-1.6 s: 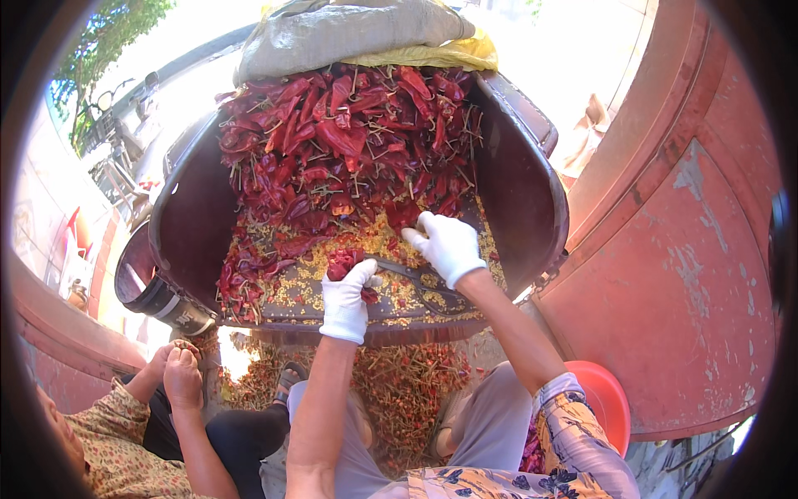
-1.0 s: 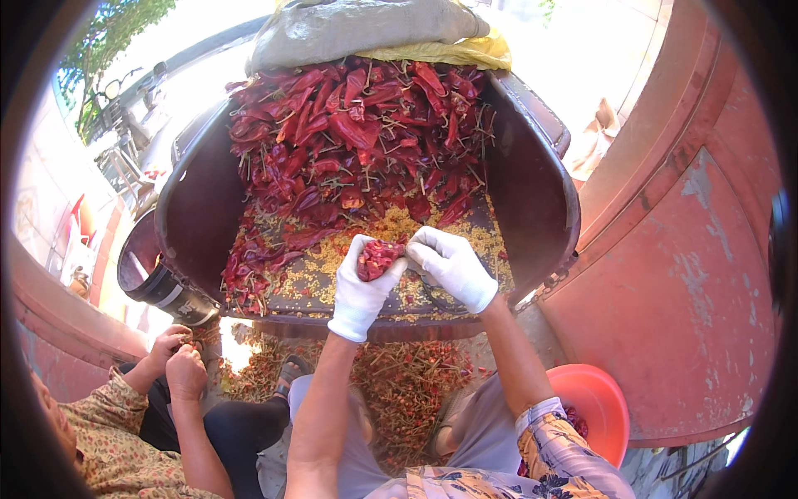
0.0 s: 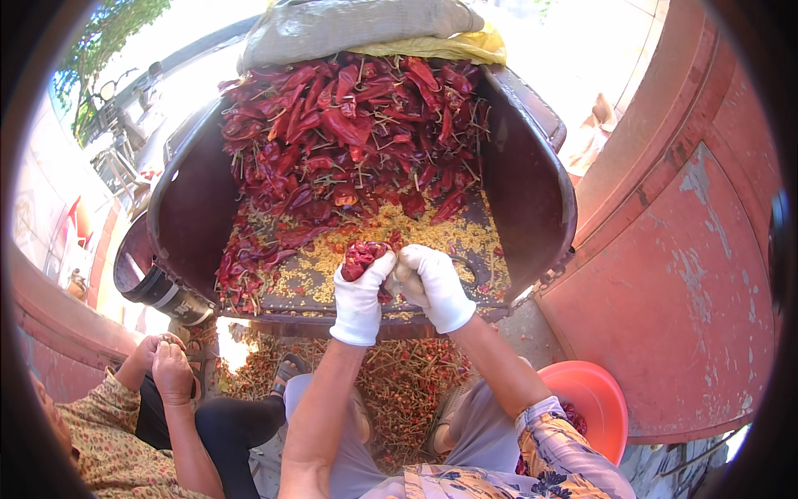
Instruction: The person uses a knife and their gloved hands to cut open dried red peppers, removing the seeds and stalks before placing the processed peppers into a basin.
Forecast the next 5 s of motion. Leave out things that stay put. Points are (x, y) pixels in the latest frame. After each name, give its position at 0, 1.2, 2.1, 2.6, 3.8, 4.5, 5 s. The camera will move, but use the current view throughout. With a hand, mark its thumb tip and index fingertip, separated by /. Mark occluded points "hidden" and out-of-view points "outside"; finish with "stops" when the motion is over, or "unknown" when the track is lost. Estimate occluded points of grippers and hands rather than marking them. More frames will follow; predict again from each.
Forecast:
bunch of dried red peppers: (364, 261) (353, 249) (364, 252) (365, 256) (353, 250) (358, 248) (390, 261)
short dried red pepper: hidden hidden hidden hidden (444, 200) (419, 209) (398, 246)
left hand: (390, 254)/(387, 255) (379, 247)/(367, 239) (393, 257)/(387, 241) (392, 261)/(390, 262) (378, 244)/(379, 241) (385, 243)/(382, 240) (413, 270)/(399, 256)
right hand: (407, 254)/(405, 275) (425, 218)/(433, 220) (403, 242)/(396, 237) (399, 236)/(390, 235) (442, 215)/(446, 206) (427, 220)/(430, 201) (407, 229)/(403, 213)

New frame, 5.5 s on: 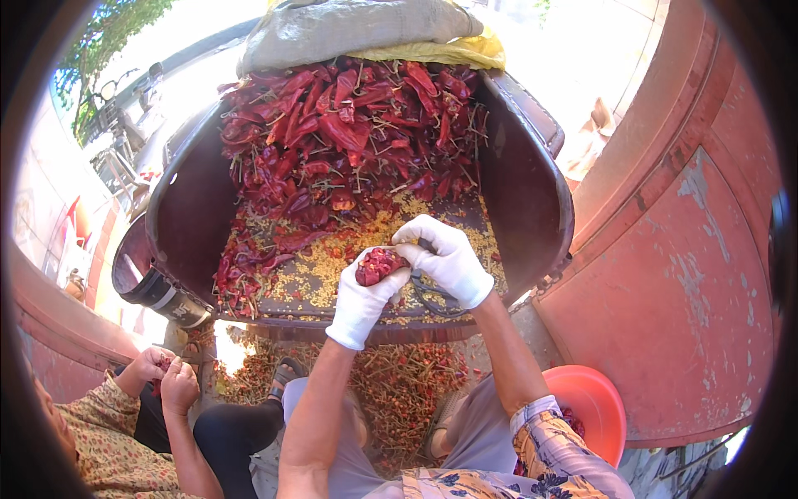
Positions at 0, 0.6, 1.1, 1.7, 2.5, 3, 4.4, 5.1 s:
bunch of dried red peppers: (379, 266) (373, 266) (399, 289) (363, 253) (369, 257) (355, 250) (375, 261) (356, 257)
short dried red pepper: hidden hidden hidden (424, 184) (383, 233) hidden hidden hidden
left hand: (407, 272)/(398, 258) (397, 274)/(393, 263) (414, 296)/(417, 281) (377, 250)/(378, 249) (397, 263)/(389, 249) (382, 252)/(358, 229) (394, 263)/(364, 230) (385, 260)/(383, 247)
right hand: (399, 250)/(398, 240) (406, 238)/(398, 240) (431, 218)/(425, 219) (434, 202)/(439, 187) (400, 249)/(398, 241) (422, 215)/(431, 209) (408, 238)/(402, 226) (393, 249)/(391, 239)

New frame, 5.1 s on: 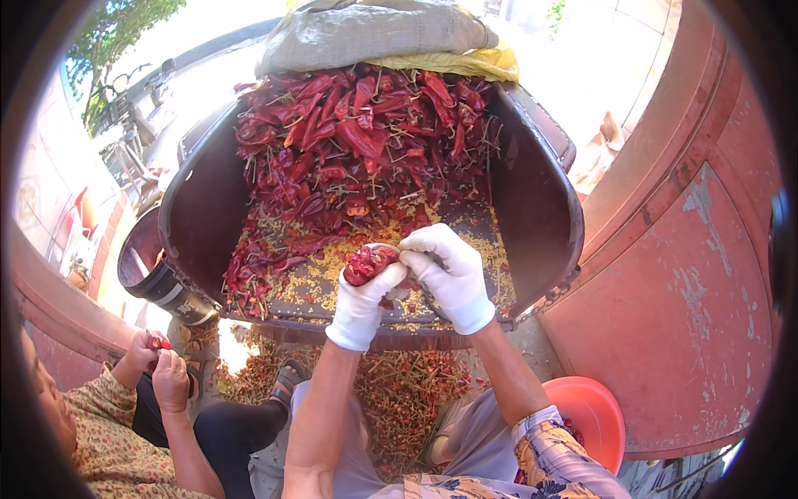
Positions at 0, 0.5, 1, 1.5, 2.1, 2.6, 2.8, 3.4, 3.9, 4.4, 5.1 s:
dark metal scissors: (426, 287) (429, 283) (432, 279) (451, 262) (469, 287) (472, 292) (454, 290) (455, 289) (457, 297) (441, 291) (442, 295)
bunch of dried red peppers: (370, 263) (365, 273) (383, 273) (372, 273) (365, 274) (379, 278) (365, 269) (363, 269) (377, 283) (405, 303) (409, 305)
left hand: (399, 267)/(397, 255) (392, 279)/(385, 264) (404, 274)/(377, 249) (401, 272)/(387, 250) (397, 283)/(389, 260) (398, 280)/(394, 260) (394, 268)/(386, 249) (389, 260)/(389, 259) (364, 261)/(377, 273) (390, 276)/(401, 292) (403, 282)/(415, 292)
right hand: (407, 257)/(406, 247) (416, 253)/(407, 255) (440, 285)/(444, 260) (456, 291)/(458, 254) (493, 311)/(479, 271) (495, 321)/(482, 276) (473, 319)/(466, 274) (466, 316)/(462, 274) (463, 324)/(461, 284) (448, 317)/(446, 272) (447, 323)/(449, 280)

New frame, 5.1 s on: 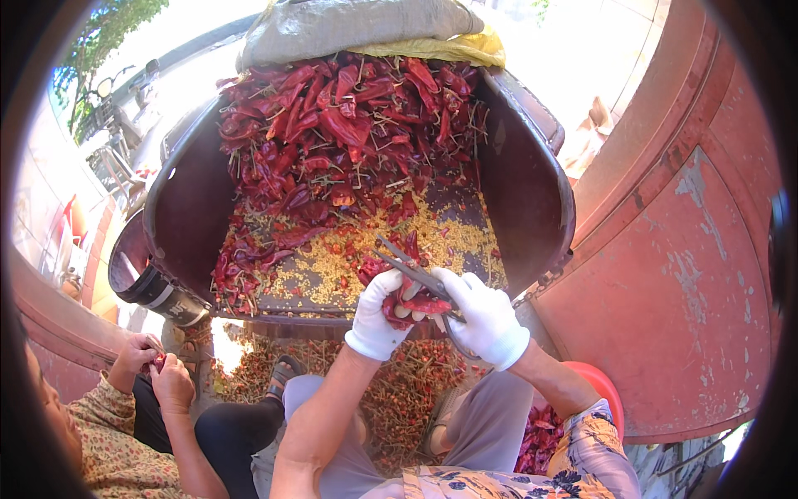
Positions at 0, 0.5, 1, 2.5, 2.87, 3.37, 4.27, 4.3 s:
dark metal scissors: (433, 283) (450, 252) stops
bunch of dried red peppers: (399, 294) (323, 252) (360, 261) (345, 245) (331, 240) (613, 385) hidden hidden
left hand: (392, 270)/(405, 280) (330, 237)/(330, 239) (374, 252)/(374, 254) (354, 238)/(354, 238) (348, 230)/(344, 225) (616, 406)/(615, 374) (340, 238)/(348, 234) (340, 237)/(347, 234)
right hand: (438, 312)/(439, 268) (452, 261)/(462, 240) (395, 256)/(396, 236) (402, 209)/(402, 207) (409, 267)/(396, 268) (346, 381)/(340, 373) (386, 200)/(387, 195) (388, 200)/(389, 195)

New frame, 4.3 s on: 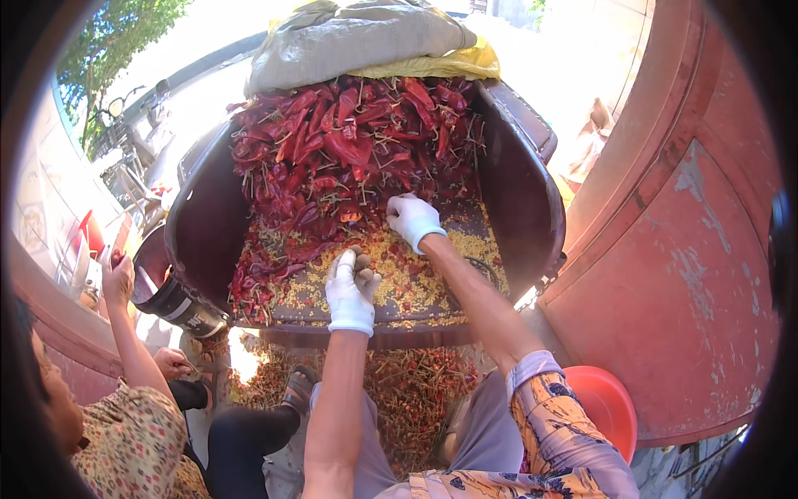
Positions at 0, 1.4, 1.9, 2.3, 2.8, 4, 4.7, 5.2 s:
small red pepper scrap: (389, 213) (384, 249) (384, 253) (390, 250) (398, 271) (385, 264) hidden hidden
left hand: (346, 252)/(353, 249) (386, 252)/(385, 249) (382, 260)/(380, 253) (387, 257)/(385, 249) (387, 263)/(390, 256) (383, 267)/(383, 266) (334, 259)/(334, 251) (348, 262)/(352, 252)
right hand: (392, 215)/(393, 210) (399, 253)/(397, 249) (397, 255)/(393, 255) (401, 257)/(403, 250) (407, 257)/(400, 260) (390, 271)/(387, 252) (384, 303)/(372, 292) (399, 224)/(407, 224)

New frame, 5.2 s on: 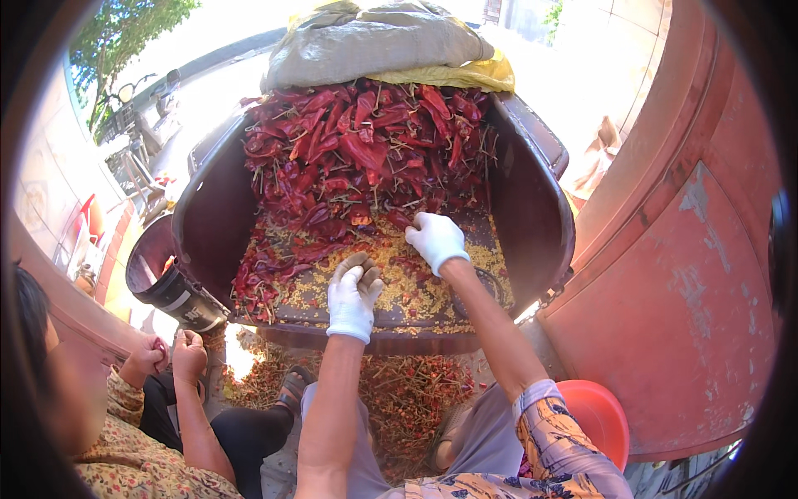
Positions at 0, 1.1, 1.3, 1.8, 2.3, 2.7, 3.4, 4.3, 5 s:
slender dark red pepper: (404, 222) (415, 275) (416, 275) (386, 271) (380, 276) (385, 272) (405, 282) (403, 289) (399, 289)
tapered dried red pepper: hidden hidden hidden hidden hidden (409, 247) (426, 269) (423, 276) (420, 277)
left hand: (359, 264)/(363, 254) (424, 278)/(427, 278) (423, 281)/(425, 279) (384, 260)/(387, 251) (386, 258)/(388, 258) (394, 254)/(396, 244) (418, 266)/(426, 260) (413, 272)/(419, 271) (406, 272)/(413, 274)
right hand: (412, 229)/(419, 229) (431, 258)/(426, 260) (436, 259)/(427, 262) (439, 279)/(421, 288) (438, 210)/(450, 198) (417, 274)/(418, 262) (440, 263)/(437, 254) (437, 266)/(432, 264) (448, 255)/(439, 258)

